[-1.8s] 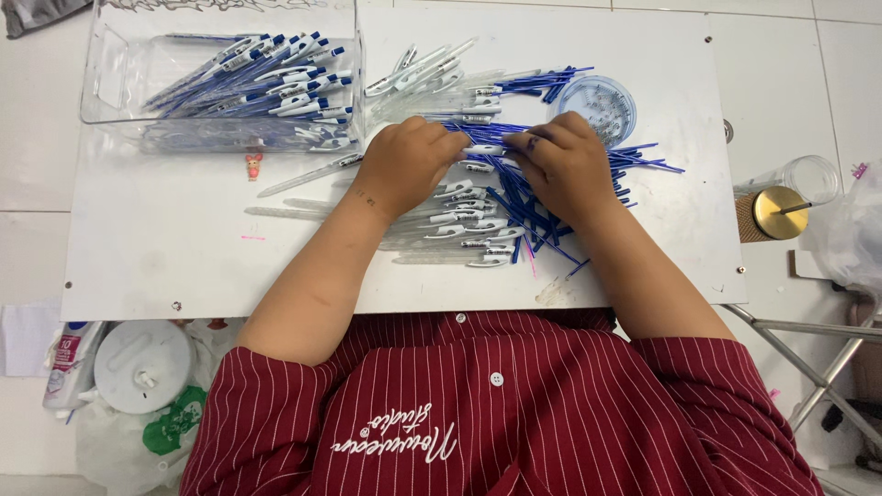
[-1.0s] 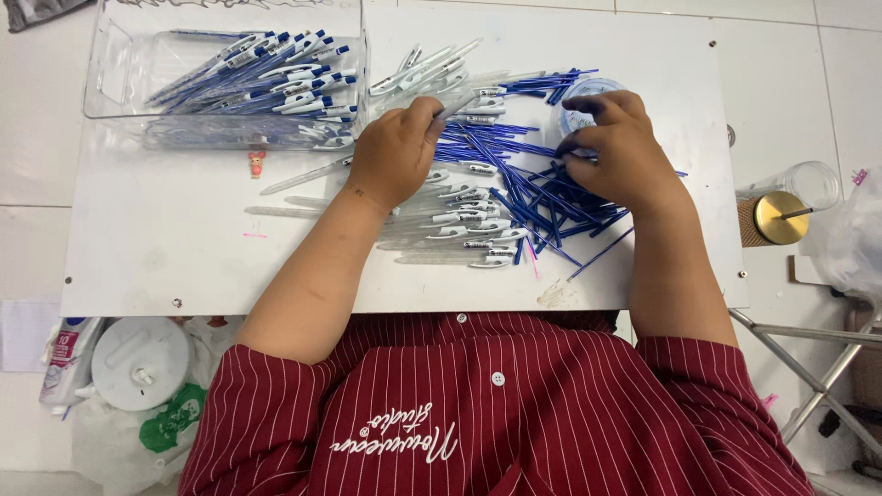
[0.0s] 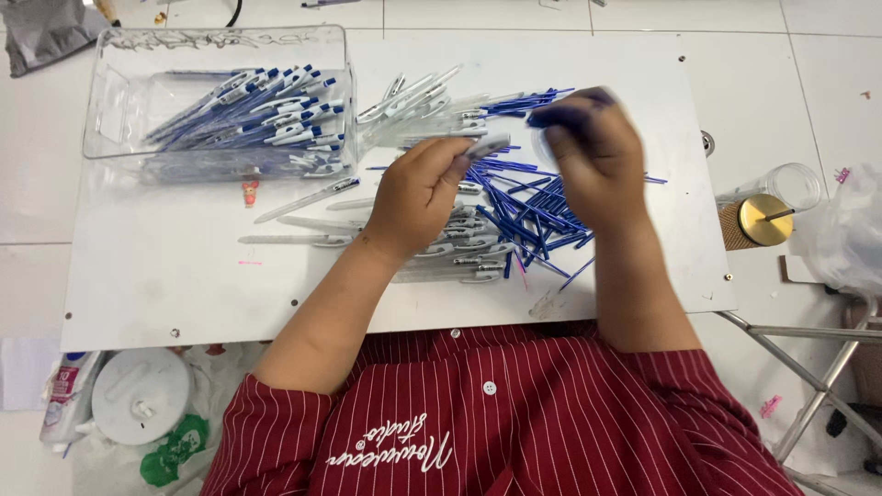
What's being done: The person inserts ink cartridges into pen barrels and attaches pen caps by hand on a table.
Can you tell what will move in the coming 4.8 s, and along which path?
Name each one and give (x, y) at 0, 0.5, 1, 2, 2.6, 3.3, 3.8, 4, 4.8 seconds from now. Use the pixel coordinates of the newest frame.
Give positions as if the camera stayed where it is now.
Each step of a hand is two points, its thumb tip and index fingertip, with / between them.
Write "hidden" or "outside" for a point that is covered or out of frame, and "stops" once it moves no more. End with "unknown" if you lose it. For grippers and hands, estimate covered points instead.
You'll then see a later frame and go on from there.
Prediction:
clear pen barrel with white clip: (471, 150) (459, 156) (471, 171) (343, 92) hidden hidden hidden hidden hidden
short blue pen cap: (543, 120) (506, 146) hidden hidden hidden hidden hidden hidden hidden
clear pen barrel with white clip: hidden hidden hidden hidden (433, 185) (430, 182) (443, 171) (450, 163) (452, 170)
left hand: (460, 154)/(478, 151) (454, 159)/(463, 152) (471, 182)/(478, 160) (320, 127)/(332, 74) (424, 197)/(409, 192) (417, 185)/(418, 193) (443, 172)/(440, 170) (449, 170)/(454, 155) (451, 178)/(456, 160)
right hand: (547, 124)/(536, 117) (516, 143)/(522, 139) (487, 154)/(473, 136) (563, 110)/(549, 109) (602, 97)/(600, 108) (571, 114)/(577, 110) (493, 160)/(489, 151) (485, 166)/(481, 154) (482, 168)/(479, 158)

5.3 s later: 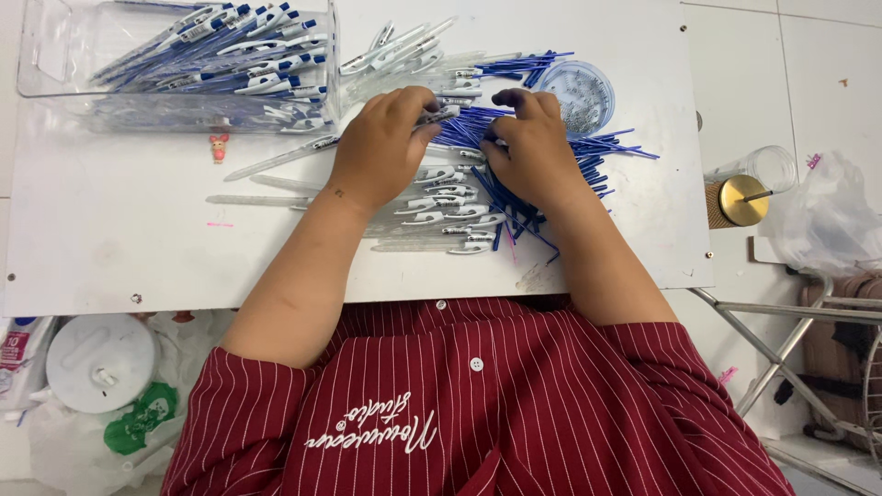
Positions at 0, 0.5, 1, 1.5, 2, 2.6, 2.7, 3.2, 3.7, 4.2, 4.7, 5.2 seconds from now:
clear pen barrel with white clip: (431, 117) (429, 114) (425, 110) (432, 121) (413, 103) (430, 120) (430, 118) (430, 118) (428, 112) (442, 128) (444, 130) (452, 133)
short blue pen cap: hidden hidden hidden hidden hidden hidden hidden (520, 112) (520, 89) (506, 114) (493, 119) (482, 130)
left hand: (437, 129)/(432, 112) (435, 128)/(432, 108) (429, 124)/(430, 103) (429, 132)/(439, 111) (420, 113)/(418, 89) (432, 132)/(431, 107) (432, 132)/(435, 107) (433, 131)/(435, 109) (431, 123)/(434, 100) (447, 139)/(452, 118) (452, 138)/(456, 112) (457, 145)/(459, 119)
right hand: (484, 144)/(488, 137) (482, 148)/(491, 143) (508, 114)/(509, 110) (512, 114)/(514, 106) (518, 131)/(523, 126) (525, 144)/(524, 133) (522, 137)/(523, 135) (524, 127)/(524, 117) (532, 104)/(527, 86) (505, 118)/(516, 97) (483, 126)/(493, 110) (490, 124)/(481, 130)

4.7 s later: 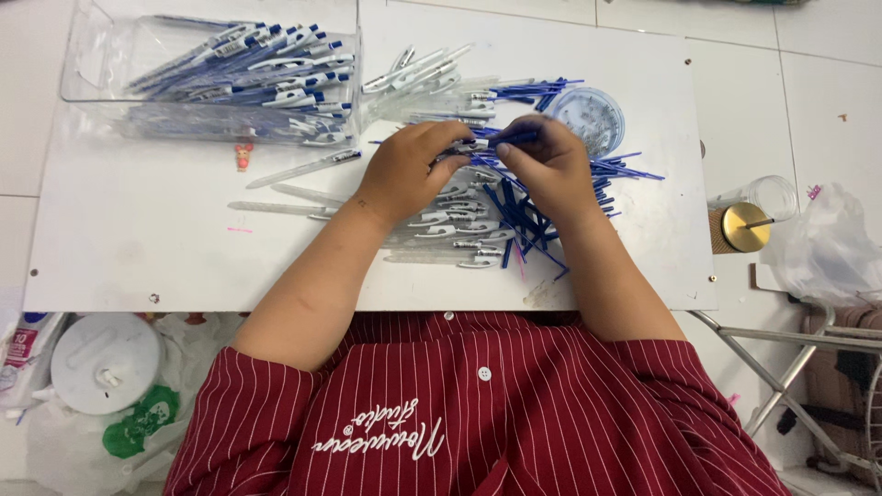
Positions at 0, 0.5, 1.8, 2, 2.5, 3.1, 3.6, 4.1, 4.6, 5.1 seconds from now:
clear pen barrel with white clip: (460, 147) (467, 151) (471, 150) (472, 154) (392, 81) hidden hidden hidden hidden hidden
clear pen barrel with white clip: hidden hidden hidden hidden hidden hidden (410, 218) (407, 215) (473, 134) (477, 147)
left hand: (467, 156)/(473, 131) (472, 162)/(475, 138) (463, 161)/(464, 148) (465, 165)/(467, 151) (378, 88)/(380, 79) (391, 214)/(386, 183) (403, 231)/(406, 211) (397, 217)/(401, 210) (457, 143)/(477, 124) (459, 149)/(479, 140)
right hand: (498, 146)/(508, 131) (504, 144)/(495, 150) (503, 145)/(499, 142) (510, 145)/(500, 145) (602, 102)/(601, 100) (571, 139)/(570, 130) (571, 142)/(573, 132) (583, 123)/(579, 111) (531, 132)/(541, 124) (514, 146)/(523, 138)

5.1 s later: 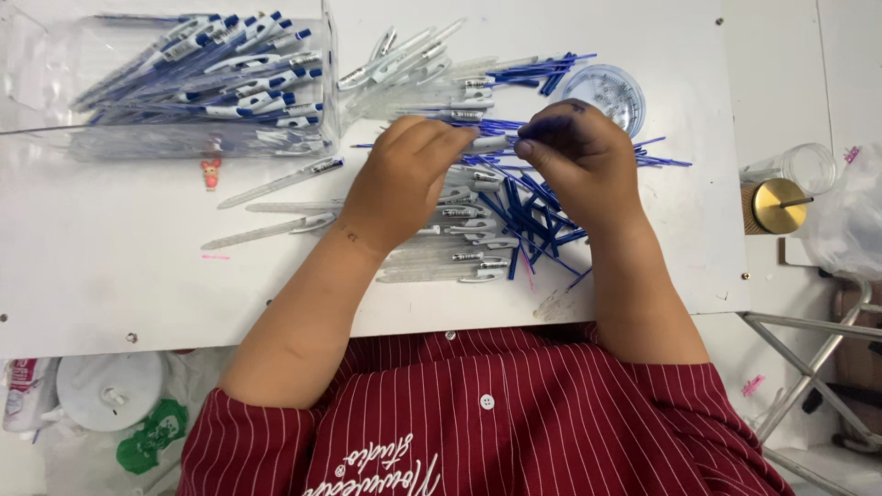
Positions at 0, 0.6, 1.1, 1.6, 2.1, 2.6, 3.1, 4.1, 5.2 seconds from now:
clear pen barrel with white clip: (471, 145) (457, 136) (454, 130) (440, 116) (447, 118) (428, 113) (447, 128) (447, 128) (467, 150)
thin blue ink cartridge: hidden hidden hidden hidden hidden (550, 96) (570, 111) hidden hidden
left hand: (450, 149)/(474, 137) (442, 149)/(457, 128) (436, 147)/(456, 122) (423, 136)/(440, 111) (421, 139)/(440, 122) (431, 127)/(428, 86) (437, 140)/(451, 121) (441, 140)/(450, 115) (462, 163)/(472, 139)
right hand: (515, 141)/(525, 131) (519, 129)/(519, 129) (507, 172)/(507, 158) (517, 171)/(515, 156) (517, 145)/(519, 137) (542, 138)/(535, 107) (605, 101)/(580, 103) (523, 140)/(521, 130) (527, 145)/(526, 115)

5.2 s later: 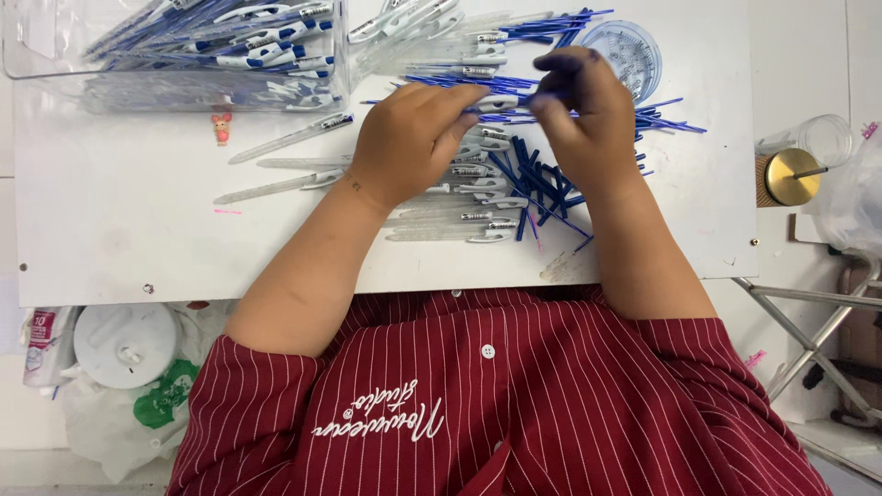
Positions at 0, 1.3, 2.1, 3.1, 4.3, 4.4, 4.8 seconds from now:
clear pen barrel with white clip: hidden hidden (444, 126) (471, 101) (469, 68) (457, 56) (454, 51)
left hand: (474, 118)/(484, 93) (313, 48)/outside (432, 130)/(438, 121) (449, 109)/(448, 102) (431, 91)/(452, 70) (430, 76)/(441, 56) (424, 75)/(437, 56)
right hand: (540, 100)/(540, 67) (604, 41)/(598, 34) (628, 45)/(630, 37) (553, 66)/(548, 60) (542, 75)/(536, 35) (526, 85)/(531, 41) (528, 105)/(533, 86)

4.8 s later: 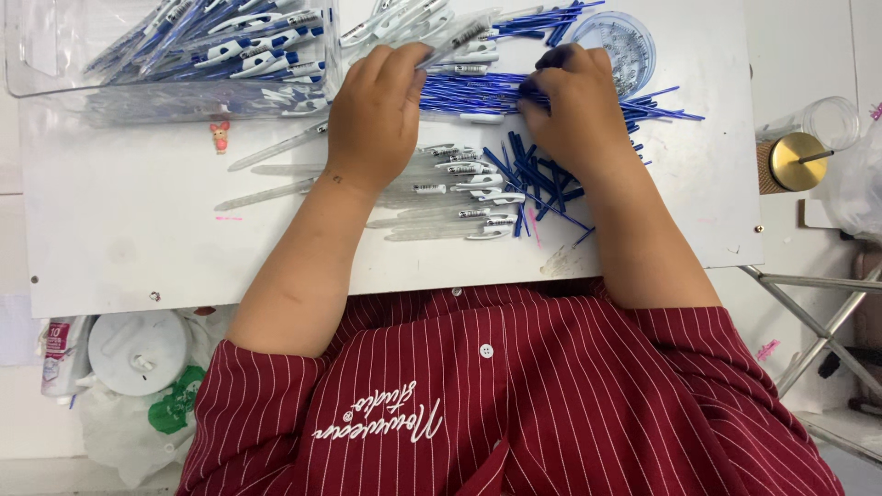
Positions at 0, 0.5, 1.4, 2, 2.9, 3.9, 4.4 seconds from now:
clear pen barrel with white clip: (444, 50) (449, 53) (452, 67) (437, 50) (416, 59) (440, 50) (443, 73)
thin blue ink cartridge: hidden (539, 74) (562, 44) hidden hidden hidden hidden
left hand: (415, 75)/(427, 55) (418, 80)/(432, 62) (408, 92)/(440, 67) (420, 78)/(426, 61) (421, 74)/(429, 61) (434, 78)/(432, 69) (441, 85)/(450, 67)
right hand: (522, 100)/(527, 82) (534, 77)/(540, 58) (598, 36)/(582, 31) (549, 60)/(535, 36) (536, 125)/(542, 116) (541, 133)/(530, 119) (594, 32)/(592, 21)

